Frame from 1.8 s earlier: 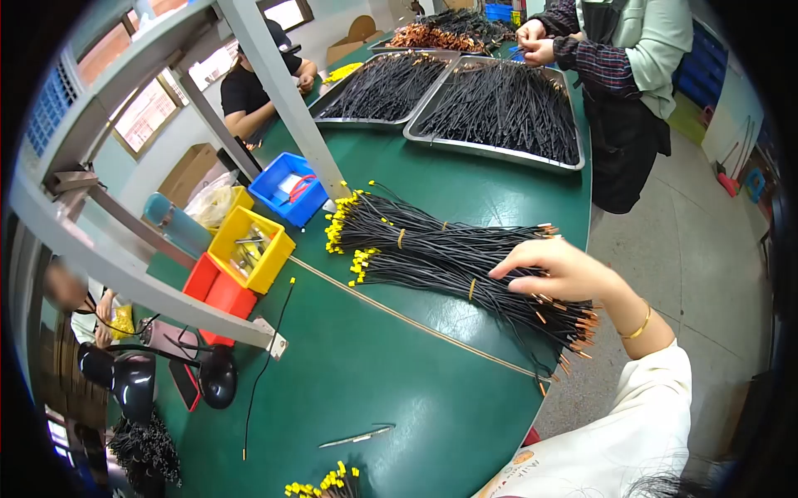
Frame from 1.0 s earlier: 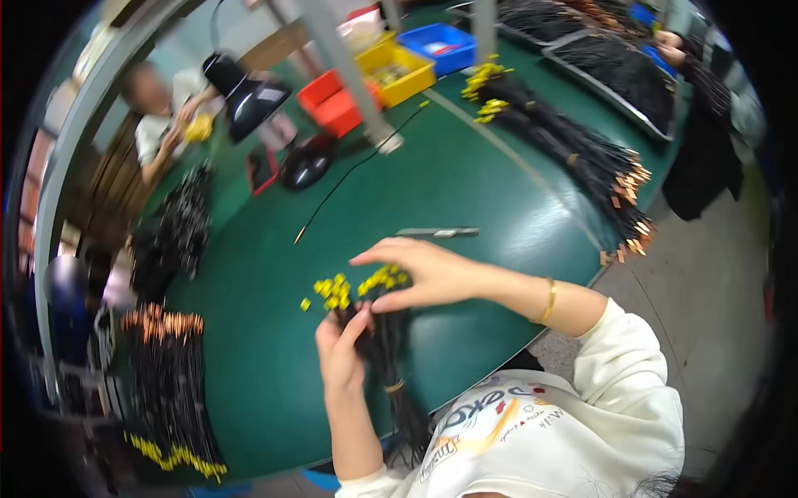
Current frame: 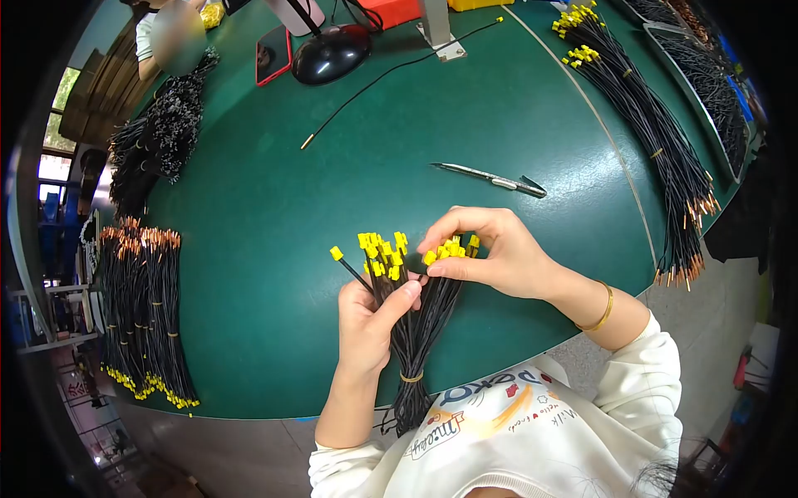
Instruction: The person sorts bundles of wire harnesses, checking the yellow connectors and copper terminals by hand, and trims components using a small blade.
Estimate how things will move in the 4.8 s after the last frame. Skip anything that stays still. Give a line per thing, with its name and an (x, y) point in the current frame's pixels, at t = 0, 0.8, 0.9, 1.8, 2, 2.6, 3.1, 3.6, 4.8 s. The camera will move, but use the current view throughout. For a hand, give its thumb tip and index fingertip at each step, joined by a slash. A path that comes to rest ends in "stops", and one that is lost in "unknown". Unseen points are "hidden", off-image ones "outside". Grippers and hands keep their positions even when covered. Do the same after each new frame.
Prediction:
banded bundle of black wires with yellow connectors and copper tips: (414, 344) (418, 347) (418, 345) (419, 346) (419, 347) (422, 349) (424, 350) stops
left hand: (416, 288)/(414, 275) (432, 289)/(423, 275) (428, 288)/(420, 275) (421, 302)/(418, 283) (422, 304)/(419, 284) (416, 300)/(412, 280) (428, 302)/(424, 282) (435, 301)/(430, 282) (427, 294)/(428, 279)
right hand: (437, 273)/(428, 254) (434, 274)/(431, 250) (433, 268)/(433, 249) (435, 275)/(420, 261) (433, 291)/(424, 265) (429, 286)/(428, 267) (435, 285)/(420, 268) (430, 273)/(426, 261) (429, 276)/(424, 269)

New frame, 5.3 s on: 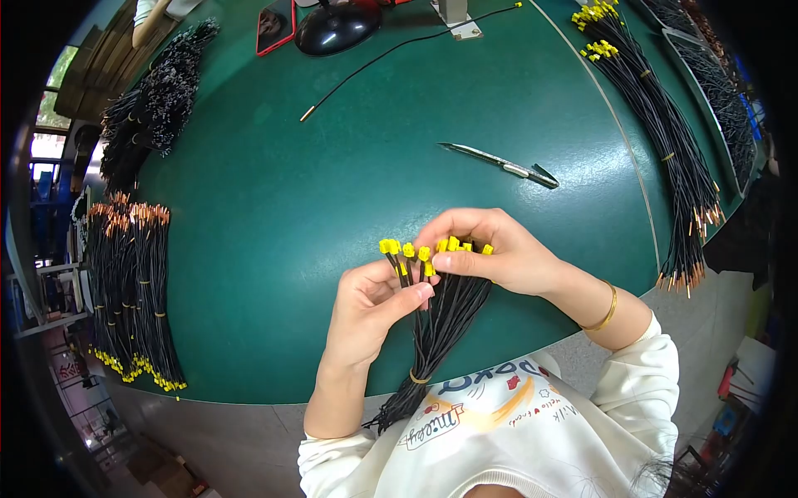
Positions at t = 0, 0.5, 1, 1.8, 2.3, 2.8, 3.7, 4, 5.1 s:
banded bundle of black wires with yellow connectors and copper tips: (430, 346) (429, 345) (430, 347) (425, 352) (457, 332) stops
left hand: (425, 290)/(427, 274) (431, 286)/(429, 273) (422, 278)/(422, 266) (418, 275)/(423, 266) (418, 273)/(417, 267) (442, 283)/(442, 261) (433, 283)/(435, 263) (430, 283)/(433, 266) (429, 285)/(431, 271)
right hand: (437, 266)/(420, 253) (438, 276)/(421, 247) (437, 263)/(430, 249) (435, 272)/(423, 262) (448, 243)/(440, 231) (442, 282)/(438, 261) (451, 273)/(440, 256) (449, 276)/(439, 262) (443, 277)/(436, 265)

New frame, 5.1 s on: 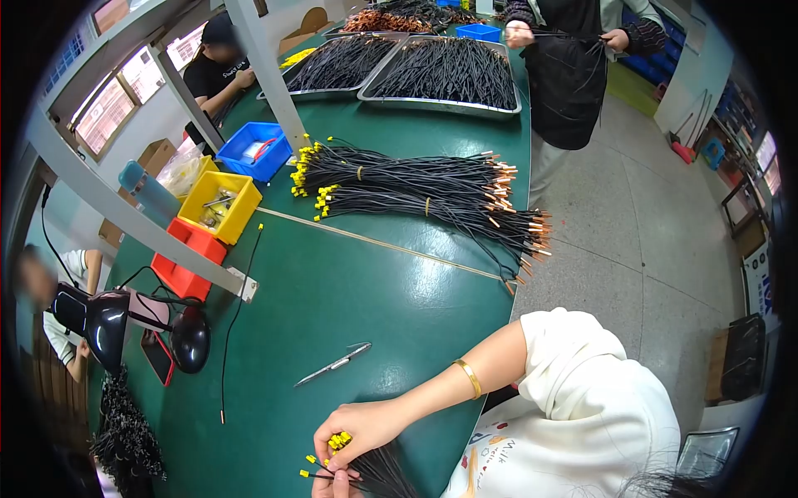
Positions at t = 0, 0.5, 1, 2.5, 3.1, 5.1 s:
banded bundle of black wires with yellow connectors and copper tips: (387, 479) (387, 478) (388, 476) (372, 489) (370, 496) hidden

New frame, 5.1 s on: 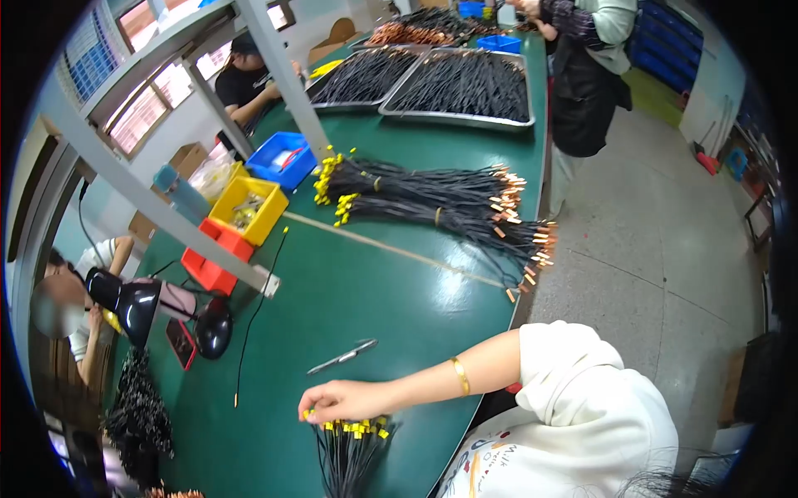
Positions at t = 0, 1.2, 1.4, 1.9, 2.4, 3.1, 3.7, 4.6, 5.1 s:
banded bundle of black wires with yellow connectors and copper tips: hidden (288, 490) (341, 474) (350, 486) (336, 489) (340, 489) (344, 487) (348, 486) (354, 483)

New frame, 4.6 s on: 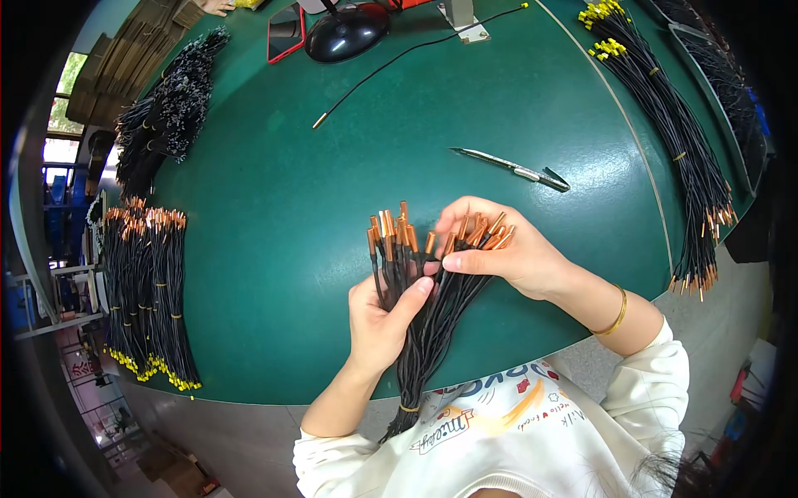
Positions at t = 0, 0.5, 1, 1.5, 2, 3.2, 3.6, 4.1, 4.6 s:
banded bundle of black wires with yellow connectors and copper tips: (421, 344) (428, 343) (435, 343) (429, 343) (449, 352) (447, 330) (421, 336) stops
left hand: (429, 283)/(427, 267) (429, 288)/(429, 268) (442, 293)/(444, 275) (426, 284)/(436, 276) (461, 313)/(458, 276) (462, 290)/(467, 280) (436, 282)/(438, 273) (429, 283)/(427, 267) (423, 282)/(426, 271)
right hand: (448, 261)/(439, 241) (451, 259)/(446, 239) (451, 277)/(442, 249) (450, 256)/(437, 237) (456, 258)/(437, 240) (470, 247)/(437, 240) (440, 282)/(424, 262) (448, 258)/(431, 247) (447, 263)/(433, 243)

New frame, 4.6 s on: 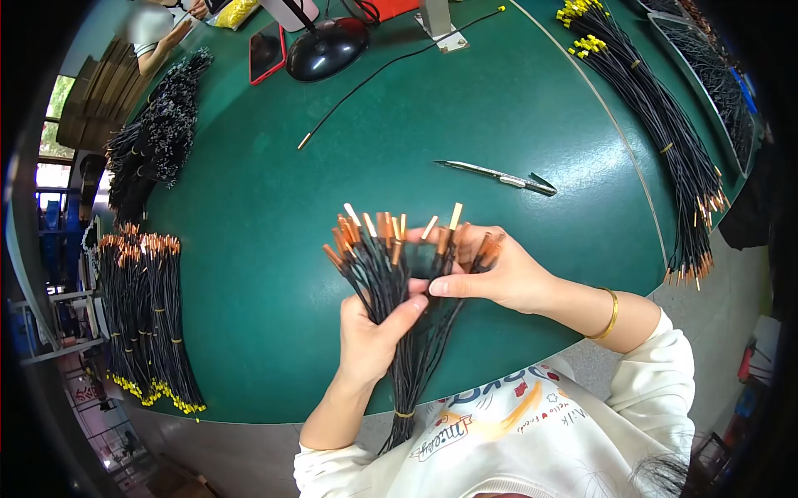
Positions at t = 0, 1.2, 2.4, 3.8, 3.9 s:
banded bundle of black wires with yellow connectors and copper tips: (410, 349) (423, 349) (418, 354) (419, 357) (424, 358)
left hand: (415, 297)/(417, 286) (426, 303)/(428, 282) (422, 301)/(429, 289) (431, 309)/(418, 271) (443, 316)/(430, 271)
right hand: (437, 278)/(422, 259) (442, 273)/(421, 237) (446, 266)/(423, 234) (451, 247)/(441, 236) (452, 236)/(442, 237)

